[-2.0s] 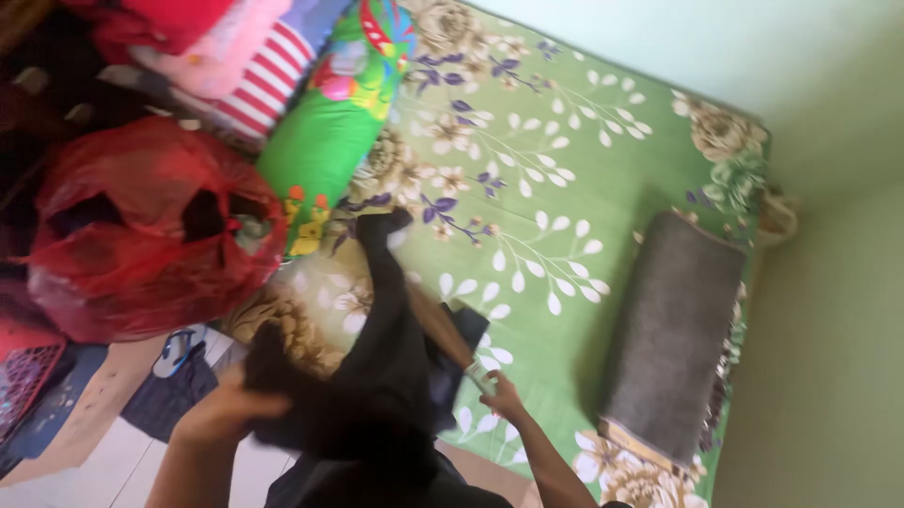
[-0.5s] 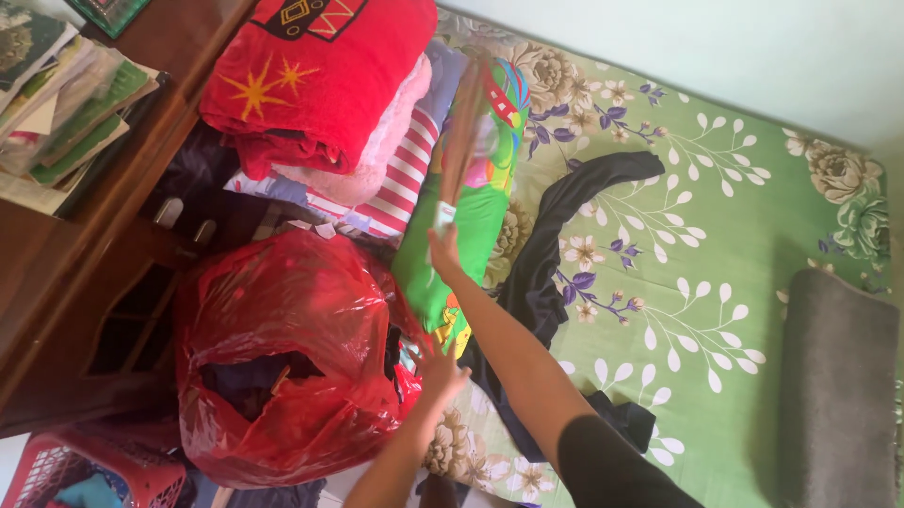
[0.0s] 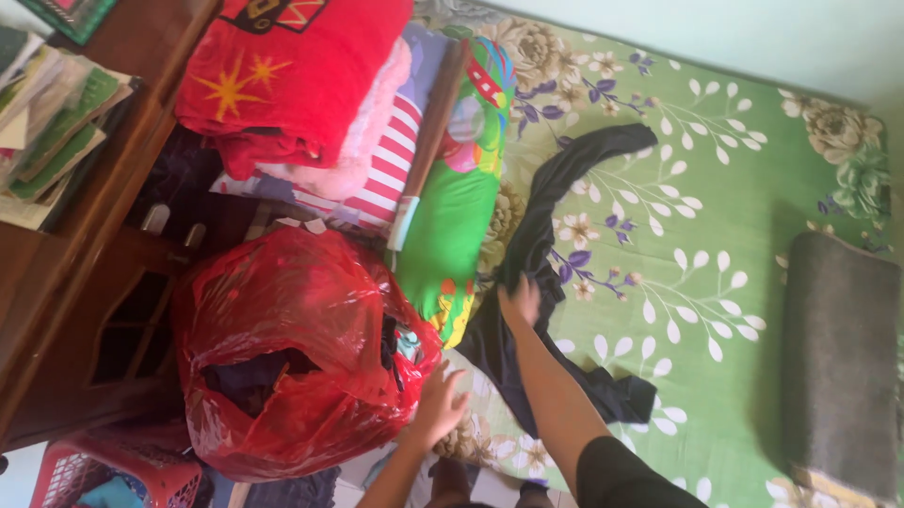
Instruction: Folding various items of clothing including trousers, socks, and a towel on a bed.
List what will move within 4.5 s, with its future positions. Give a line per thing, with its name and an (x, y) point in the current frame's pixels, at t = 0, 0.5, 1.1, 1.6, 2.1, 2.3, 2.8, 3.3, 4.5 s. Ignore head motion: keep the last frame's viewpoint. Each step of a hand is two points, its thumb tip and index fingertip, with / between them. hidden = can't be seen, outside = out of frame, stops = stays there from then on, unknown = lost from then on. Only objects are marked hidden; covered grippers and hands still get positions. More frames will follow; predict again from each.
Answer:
black trousers: (525, 289) (505, 322) (579, 314) (726, 403) (815, 448) (800, 486) (676, 357) (636, 361) (768, 466)
left hand: (468, 394)/(463, 368) (499, 377)/(487, 364) (577, 342)/(558, 336) (728, 399)/(750, 363) (821, 394)/(822, 369) (831, 384)/(836, 336) (715, 323)/(715, 305) (633, 303)/(608, 281) (788, 427)/(759, 404)
right hand: (499, 286)/(524, 270) (556, 411)/(557, 399) (630, 473)/(626, 459) (706, 397)/(715, 361) (853, 389)/(866, 338) (818, 375)/(877, 367) (745, 335)/(758, 318) (789, 348)/(770, 332) (721, 438)/(790, 387)

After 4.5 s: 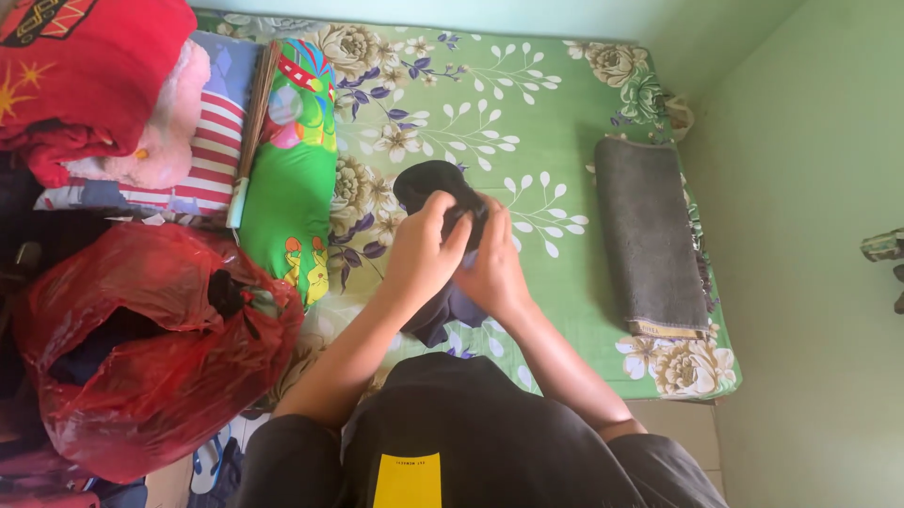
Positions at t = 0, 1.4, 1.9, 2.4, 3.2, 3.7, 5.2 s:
black trousers: (441, 233) (430, 152) (348, 164) (305, 214) (466, 256) (443, 326) (499, 331)
right hand: (451, 249)/(478, 192) (481, 237)/(489, 223) (470, 280)/(485, 274) (543, 328)/(543, 314) (667, 299)/(661, 280) (576, 367)/(579, 371) (439, 330)/(439, 336)

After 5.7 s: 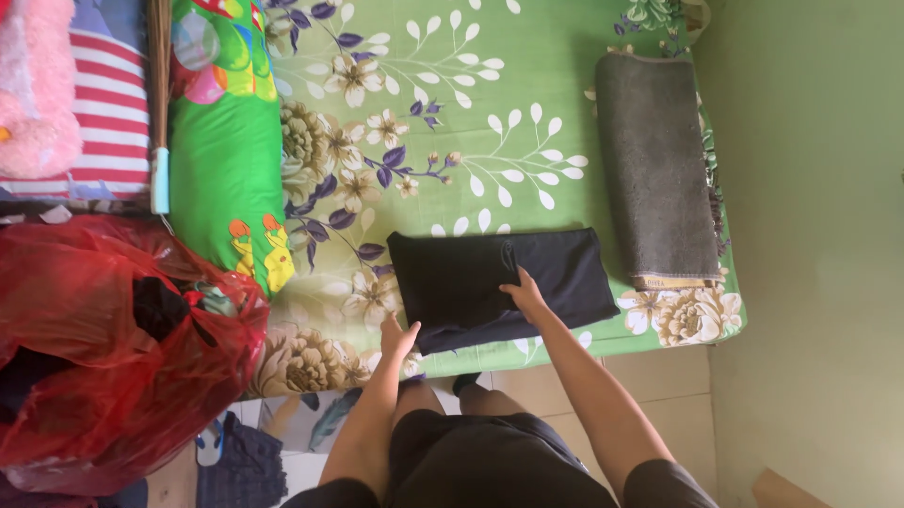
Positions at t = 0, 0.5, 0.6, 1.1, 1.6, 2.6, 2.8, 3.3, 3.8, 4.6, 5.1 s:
black trousers: (494, 286) (501, 282) (503, 281) (511, 285) (546, 269) (562, 255) (566, 260) (562, 227) (568, 116) (535, 186) (535, 186)
left hand: (420, 319)/(392, 305) (432, 327)/(422, 325) (438, 326)/(427, 317) (429, 304)/(447, 314) (461, 227)/(446, 223) (539, 314)/(515, 308) (541, 324)/(527, 323) (519, 252)/(523, 259) (525, 157)/(521, 156) (459, 274)/(431, 245) (283, 296)/(225, 289)
right hand: (500, 287)/(506, 264) (543, 288)/(557, 272) (525, 293)/(529, 285) (440, 330)/(454, 307) (499, 324)/(506, 318) (604, 304)/(615, 304) (599, 305)/(615, 298) (601, 250)/(597, 251) (611, 151)/(611, 146) (476, 263)/(476, 229) (301, 270)/(284, 233)

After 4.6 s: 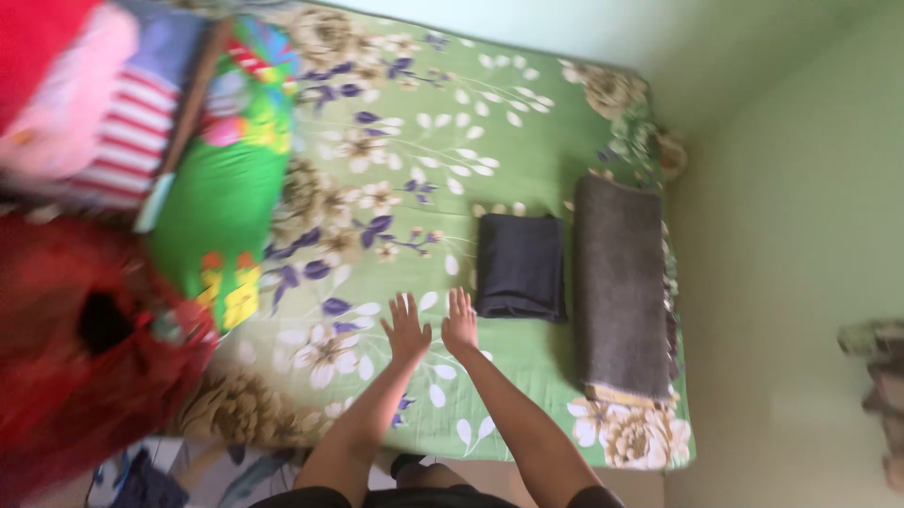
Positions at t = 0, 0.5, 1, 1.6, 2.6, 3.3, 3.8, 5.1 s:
dark navy shorts: hidden hidden hidden (143, 314) (325, 312) (406, 297) (365, 301) (365, 290)
red plastic bag of clothes: (88, 346) (88, 346) (126, 308) (96, 310) outside stops
left hand: (429, 325)/(408, 292) (257, 309)/(205, 290) (189, 370)/(168, 364) (140, 372)/(118, 362) (317, 289)/(317, 272) (389, 287)/(391, 280) (406, 325)/(383, 338) (338, 258)/(340, 267)
right hand: (448, 318)/(454, 287) (281, 289)/(275, 252) (121, 269)/(117, 255) (147, 317)/(136, 309) (345, 303)/(354, 286) (412, 302)/(415, 287) (392, 289)/(376, 288) (396, 300)/(384, 288)

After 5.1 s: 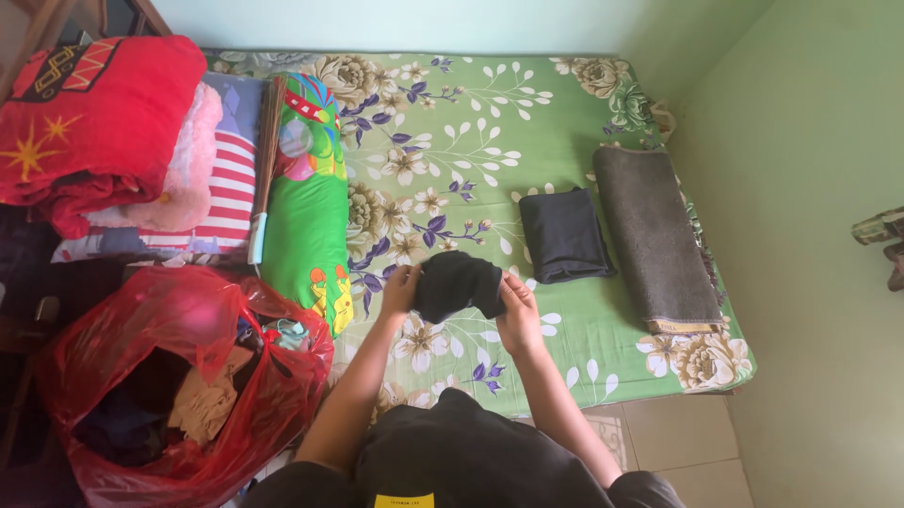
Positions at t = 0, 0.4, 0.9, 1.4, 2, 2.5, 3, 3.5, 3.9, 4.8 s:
dark navy shorts: (458, 285) (471, 284) (440, 279) (468, 294) (438, 309) (469, 312) (458, 332) (455, 305) (437, 304) (463, 291)
left hand: (418, 267)/(418, 276) (442, 305)/(465, 314) (435, 299)/(436, 289) (393, 283)/(407, 275) (470, 296)/(478, 299) (471, 320)/(479, 299) (495, 335)/(500, 340) (403, 272)/(409, 272) (462, 325)/(456, 316) (423, 297)/(407, 287)
right hand: (500, 281)/(488, 273) (433, 329)/(464, 281) (436, 325)/(458, 284) (559, 262)/(554, 268) (471, 301)/(457, 290) (495, 292)/(472, 286) (475, 295)/(450, 278) (533, 266)/(523, 266) (483, 316)/(484, 286) (501, 302)/(515, 290)

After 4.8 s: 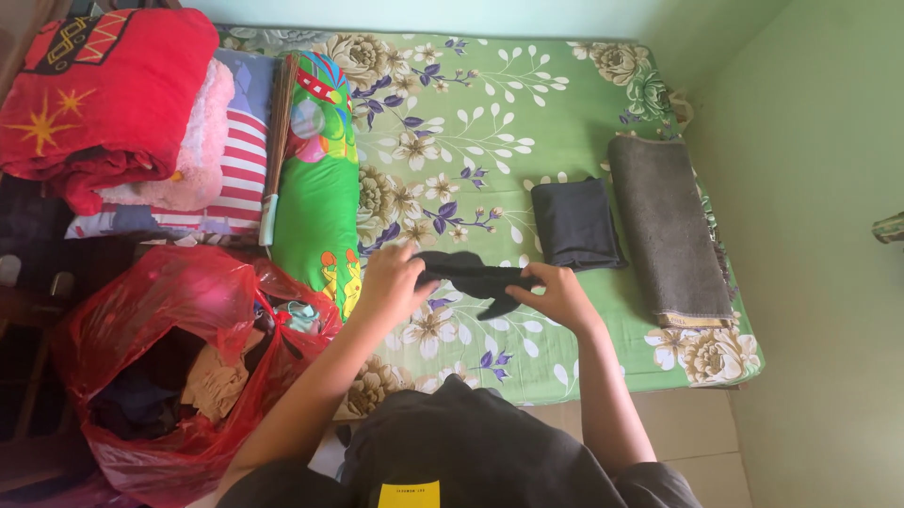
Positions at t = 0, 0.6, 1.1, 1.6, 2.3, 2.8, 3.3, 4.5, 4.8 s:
dark navy shorts: (473, 279) (454, 312) (465, 236) (449, 298) (460, 259) (466, 249) (465, 295) (470, 277) (468, 287)
left hand: (433, 284)/(416, 274) (430, 296)/(414, 283) (416, 232)/(413, 221) (412, 234)/(415, 232) (461, 239)/(444, 240) (476, 240)/(460, 211) (482, 278)/(474, 256) (472, 260)/(472, 257) (457, 281)/(456, 275)
right hand: (512, 292)/(526, 280) (519, 296)/(519, 282) (520, 220)/(530, 225) (526, 245)/(520, 223) (480, 226)/(494, 224) (485, 237)/(494, 211) (469, 284)/(487, 244) (502, 256)/(494, 239) (498, 272)/(491, 257)

